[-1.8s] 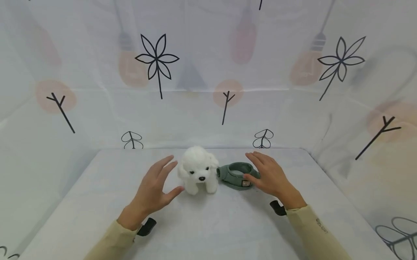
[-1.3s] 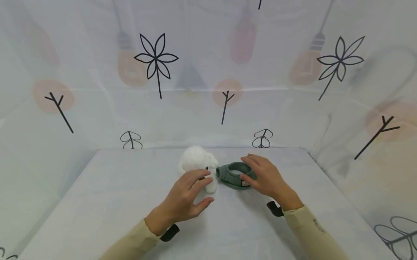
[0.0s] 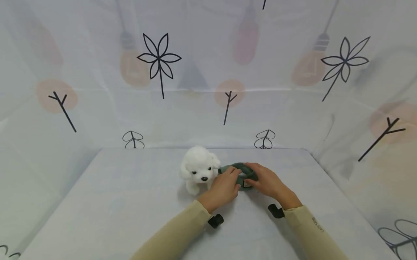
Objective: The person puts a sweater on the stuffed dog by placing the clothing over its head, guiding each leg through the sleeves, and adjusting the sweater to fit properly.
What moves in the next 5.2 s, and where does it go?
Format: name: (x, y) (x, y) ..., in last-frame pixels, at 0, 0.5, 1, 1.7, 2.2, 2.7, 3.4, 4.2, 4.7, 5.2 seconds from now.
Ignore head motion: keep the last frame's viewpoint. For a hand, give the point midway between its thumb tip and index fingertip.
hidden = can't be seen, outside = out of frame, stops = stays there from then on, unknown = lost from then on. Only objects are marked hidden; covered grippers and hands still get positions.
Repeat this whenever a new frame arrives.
small green sweater: (242, 176) (241, 176) (242, 178) (251, 163) (233, 146) (211, 147) (202, 156) (202, 161) stops
left hand: (247, 179) (246, 179) (245, 178) (254, 166) (235, 148) (209, 145) (201, 155) (205, 165) (204, 170) (202, 171)
right hand: (251, 173) (250, 177) (253, 179) (264, 168) (247, 151) (225, 147) (214, 156) (209, 165) (208, 169) (209, 171)

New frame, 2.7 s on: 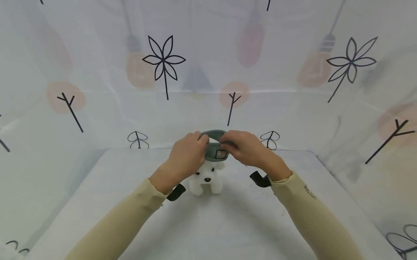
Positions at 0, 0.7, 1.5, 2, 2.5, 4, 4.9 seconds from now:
small green sweater: (214, 147) (205, 156) (205, 161) stops
left hand: (212, 146) (204, 155) (208, 165) (207, 170) (205, 172) (200, 167) (206, 169)
right hand: (228, 148) (217, 157) (212, 165) (211, 170) (212, 171) (216, 166) (217, 167)

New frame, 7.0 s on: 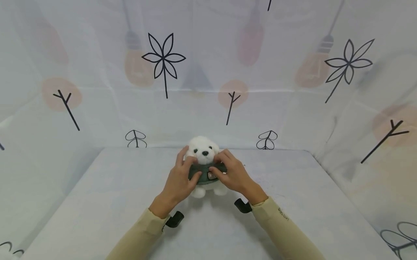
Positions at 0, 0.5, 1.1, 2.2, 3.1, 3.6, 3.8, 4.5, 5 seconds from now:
white stuffed dog: (205, 168) (206, 165) (206, 162) (203, 159) (202, 157) (203, 157) (204, 156) (204, 157) (204, 163)
small green sweater: (205, 173) (206, 171) (206, 169) (204, 162) (204, 160) stops
right hand: (218, 167) (218, 165) (221, 164) (216, 171) (214, 176) (214, 173) stops

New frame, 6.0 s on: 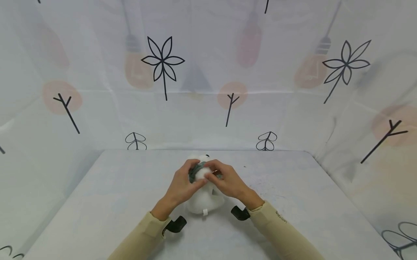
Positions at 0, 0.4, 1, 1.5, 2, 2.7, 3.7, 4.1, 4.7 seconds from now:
small green sweater: (199, 168) (199, 169) (202, 172) (204, 174) (204, 175) (203, 174) (203, 177) (201, 174) (200, 175)

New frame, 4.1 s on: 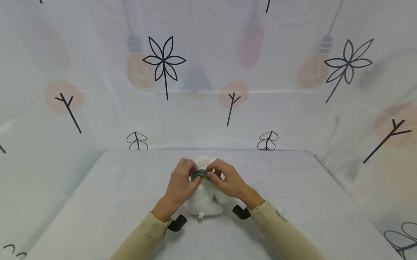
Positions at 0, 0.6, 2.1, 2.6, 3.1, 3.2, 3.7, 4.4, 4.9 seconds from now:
small green sweater: (202, 174) (202, 174) (209, 179) (210, 178) (212, 182) (212, 182) (212, 180) (210, 181) (199, 173)
left hand: (204, 173) (204, 172) (207, 175) (206, 177) (210, 175) (209, 175) (208, 176) (209, 171) (196, 165)
right hand: (213, 175) (211, 177) (217, 168) (220, 164) (215, 171) (215, 171) (217, 167) (215, 168) (213, 171)

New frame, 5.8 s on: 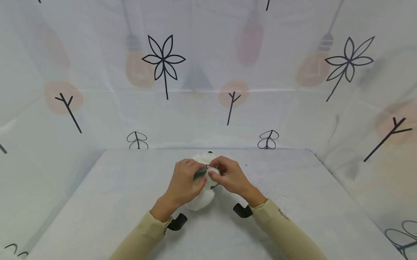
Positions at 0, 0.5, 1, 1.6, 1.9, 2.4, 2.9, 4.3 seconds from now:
white stuffed dog: (206, 184) (202, 178) (200, 177) (199, 177) (198, 176) (199, 175) (203, 184) (210, 187)
small green sweater: (201, 173) (210, 182) (211, 175) (210, 174) (209, 172) (208, 171) (210, 168) (209, 174)

